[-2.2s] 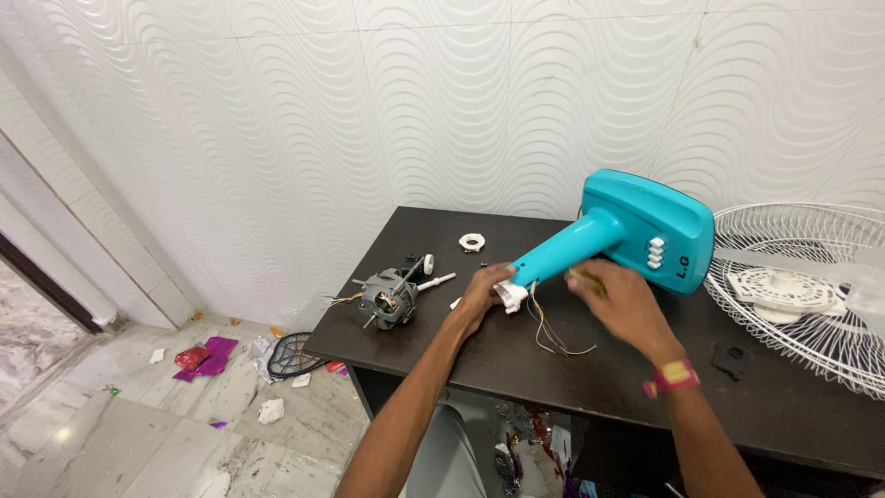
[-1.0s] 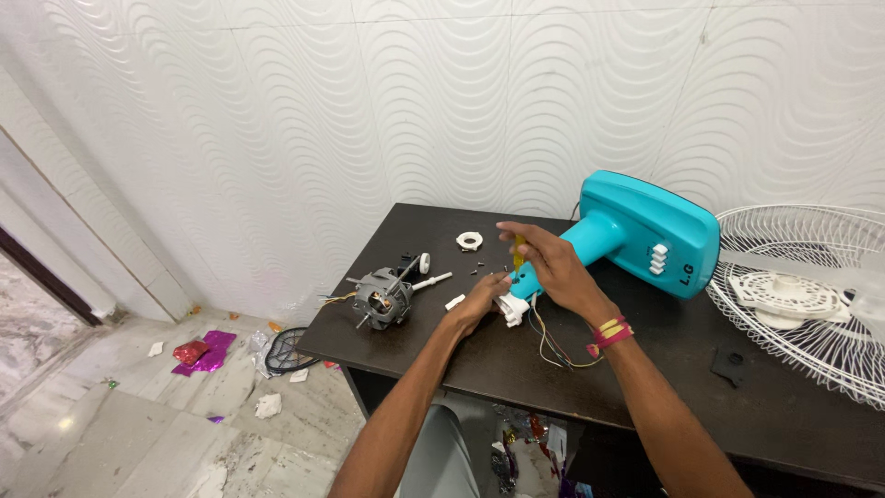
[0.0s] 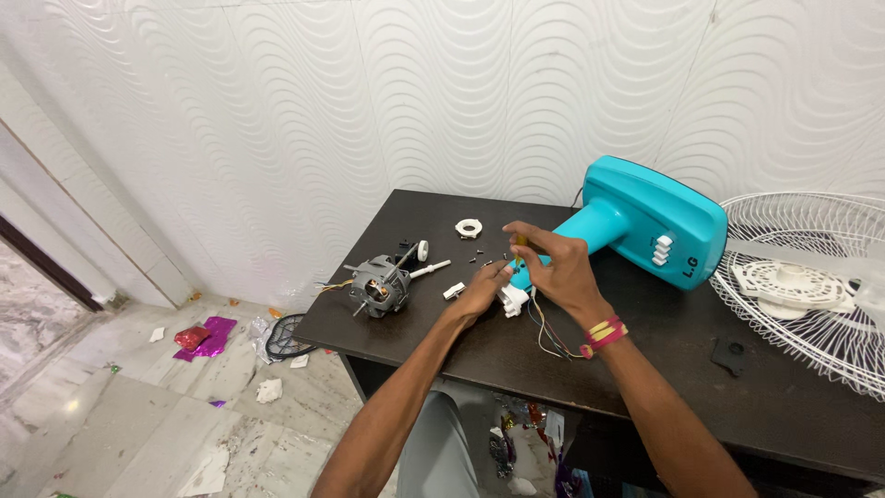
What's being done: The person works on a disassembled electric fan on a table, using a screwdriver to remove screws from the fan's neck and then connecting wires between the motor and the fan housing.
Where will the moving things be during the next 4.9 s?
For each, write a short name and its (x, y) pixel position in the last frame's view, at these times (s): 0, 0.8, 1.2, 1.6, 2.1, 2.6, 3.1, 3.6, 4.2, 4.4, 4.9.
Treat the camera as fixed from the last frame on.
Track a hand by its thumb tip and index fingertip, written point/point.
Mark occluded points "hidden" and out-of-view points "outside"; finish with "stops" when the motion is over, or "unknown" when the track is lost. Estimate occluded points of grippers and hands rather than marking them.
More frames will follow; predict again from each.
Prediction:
yellow screwdriver: (520, 248) (578, 244) (542, 257) (536, 264) (548, 247) (528, 266) (530, 269) (554, 248) (516, 255) stops
left hand: (509, 268)/(518, 275) (514, 273)/(522, 278) (513, 272)/(521, 276) (512, 273)/(521, 276) (513, 271)/(521, 275) (513, 272)/(517, 270) (514, 276)/(506, 270) (529, 313)/(518, 269) (521, 309)/(515, 260) (520, 311)/(511, 279) (530, 309)/(515, 284)
right hand: (514, 247)/(507, 225) (563, 223)/(561, 206) (532, 255)/(526, 238) (528, 266)/(524, 254) (539, 234)/(535, 228) (529, 272)/(524, 260) (537, 283)/(519, 261) (557, 227)/(546, 220) (510, 223)/(523, 248) (506, 230)/(514, 259) (503, 232)/(511, 263)

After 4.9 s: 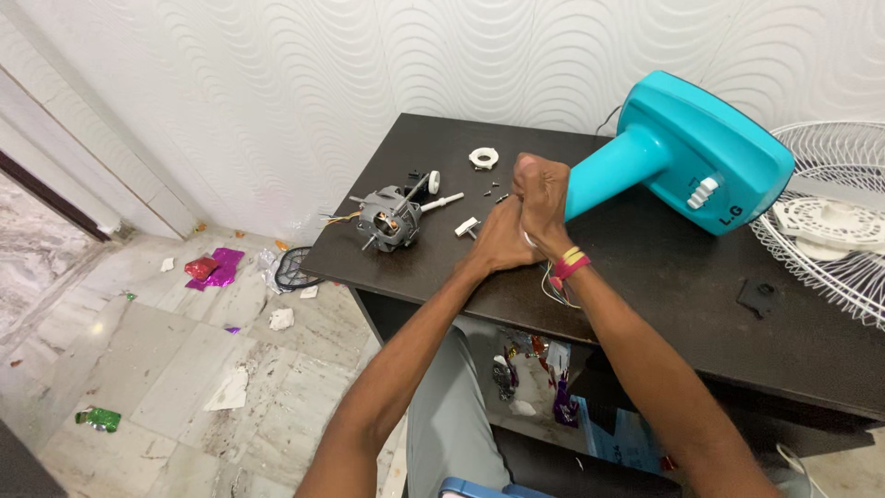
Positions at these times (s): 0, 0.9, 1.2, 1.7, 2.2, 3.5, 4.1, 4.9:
yellow screwdriver: (537, 188) (539, 197) (539, 197) (539, 196) (540, 198) (604, 189) stops
left hand: (550, 244)/(534, 217) (545, 250)/(536, 196) (552, 250)/(536, 193) (544, 252)/(538, 198) (545, 253)/(536, 205) (544, 244)/(533, 191) (556, 245)/(531, 193) (478, 200)/(471, 186)
right hand: (526, 157)/(534, 192) (530, 135)/(556, 167) (569, 143)/(556, 180) (520, 188)/(502, 199) (544, 146)/(527, 167) (555, 170)/(569, 170) (573, 161)/(573, 142) (569, 168)/(575, 160)

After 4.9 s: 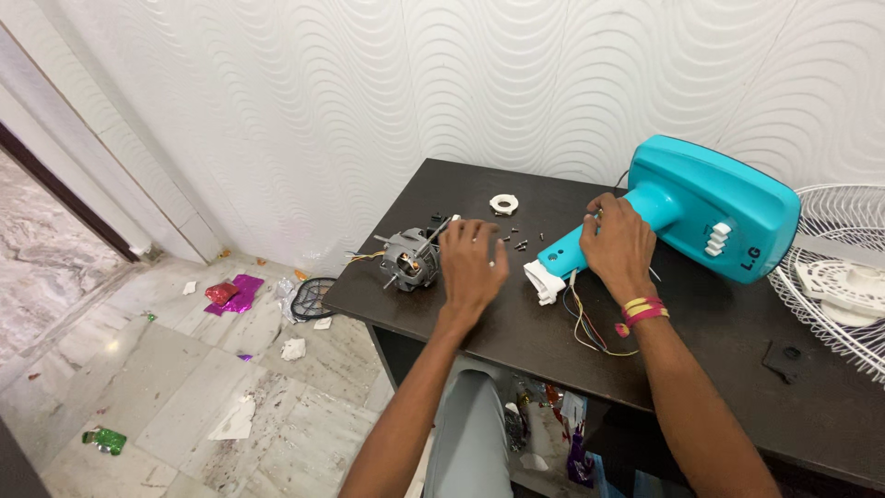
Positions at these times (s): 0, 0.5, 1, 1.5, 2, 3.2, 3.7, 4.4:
yellow screwdriver: (622, 241) (642, 243) stops
grey fan motor: (411, 259) (415, 251) (438, 244) stops
left hand: (499, 242)/(493, 228) (443, 273)/(403, 237) (461, 267)/(430, 225) (521, 283)/(519, 255) outside outside outside outside
right hand: (589, 217)/(595, 210) (610, 214)/(616, 207) (607, 211)/(612, 208) stops

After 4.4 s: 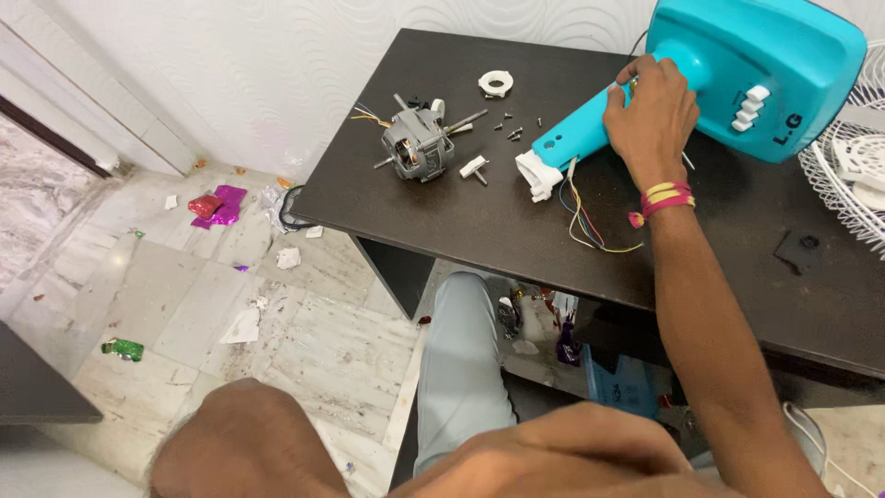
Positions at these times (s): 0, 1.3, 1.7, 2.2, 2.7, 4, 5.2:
teal fan base with neck: (691, 73) (694, 72) (697, 70) (704, 67) (705, 58) (726, 49) (705, 16)
yellow screwdriver: (660, 122) (656, 121) (653, 124) (650, 119) (646, 105) (681, 90) (642, 134)
left hand: outside (556, 180)/(518, 108) (593, 181)/(556, 121) (576, 144)/(551, 114) (576, 129)/(551, 103) (568, 170)/(551, 105) (567, 165)/(555, 92)
right hand: (616, 89)/(629, 80) (606, 92)/(619, 79) (613, 88)/(622, 79) (613, 81)/(621, 71) (605, 95)/(606, 69) (665, 63)/(718, 59) (651, 63)/(644, 63)

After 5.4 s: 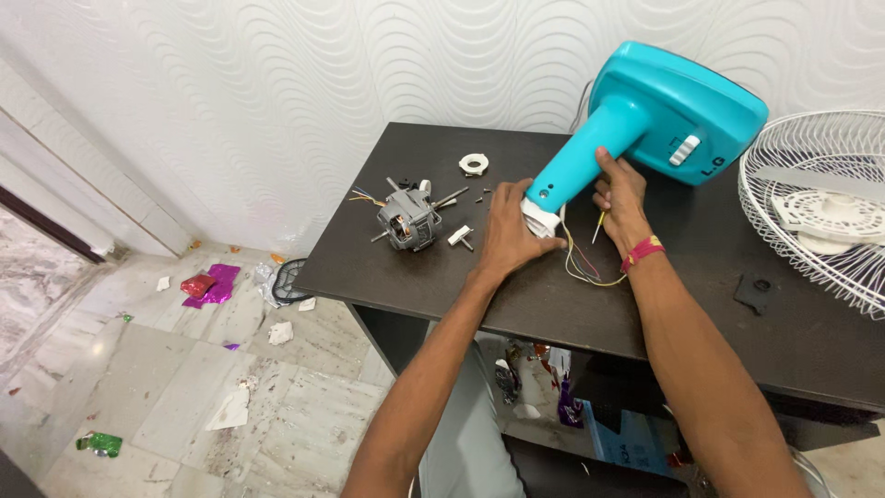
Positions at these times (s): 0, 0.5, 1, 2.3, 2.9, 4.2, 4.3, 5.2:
yellow screwdriver: (603, 214) (608, 221) (609, 230) (622, 233) (618, 237) (683, 220) (666, 203) (666, 203)
white wing knob with bolt: (459, 237) (459, 237) (459, 237) (554, 185) (561, 195) (588, 267) stops
left hand: (564, 245)/(530, 180) (496, 158)/(499, 147) (447, 186)/(443, 179) (544, 190)/(544, 172) (542, 201)/(554, 187) (550, 218)/(524, 210) stops
right hand: (599, 149)/(599, 161) (589, 160)/(598, 163) (589, 159)/(609, 168) (592, 158)/(593, 172) (592, 159)/(592, 174) (605, 203)/(626, 183) (601, 197)/(626, 171) (595, 270)/(586, 253)

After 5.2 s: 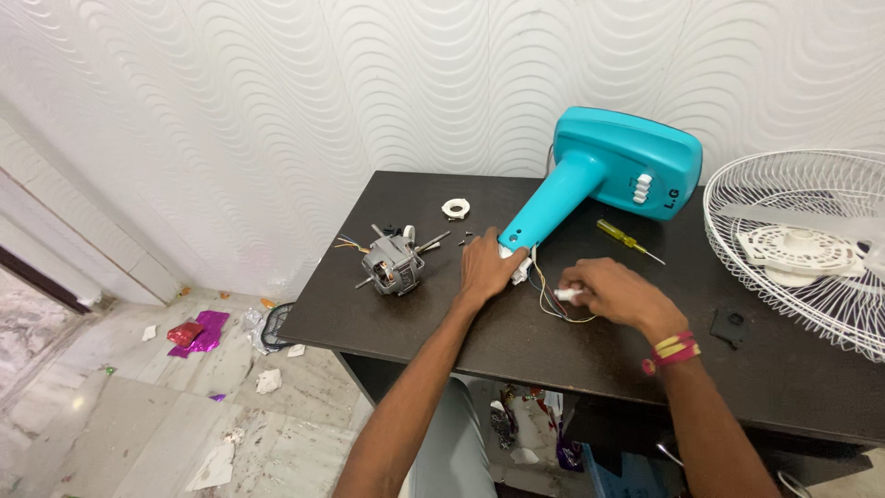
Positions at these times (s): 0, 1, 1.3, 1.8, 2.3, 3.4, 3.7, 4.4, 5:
white wing knob with bolt: (567, 293) (507, 221) (513, 218) (515, 219) (512, 218) (511, 223) (518, 223) (513, 221) (509, 224)
left hand: (525, 250)/(500, 240) (520, 243)/(499, 225) (520, 239)/(503, 230) (523, 241)/(504, 226) (519, 244)/(502, 228) (521, 247)/(503, 231) (523, 247)/(505, 230) (524, 239)/(505, 231) (495, 216)/(500, 238)
right hand: (569, 302)/(561, 286) (515, 220)/(508, 213) (510, 231)/(511, 211) (515, 228)/(525, 219) (511, 224)/(529, 228) (516, 218)/(516, 212) (530, 210)/(537, 225) (517, 223)/(530, 211) (508, 244)/(512, 212)

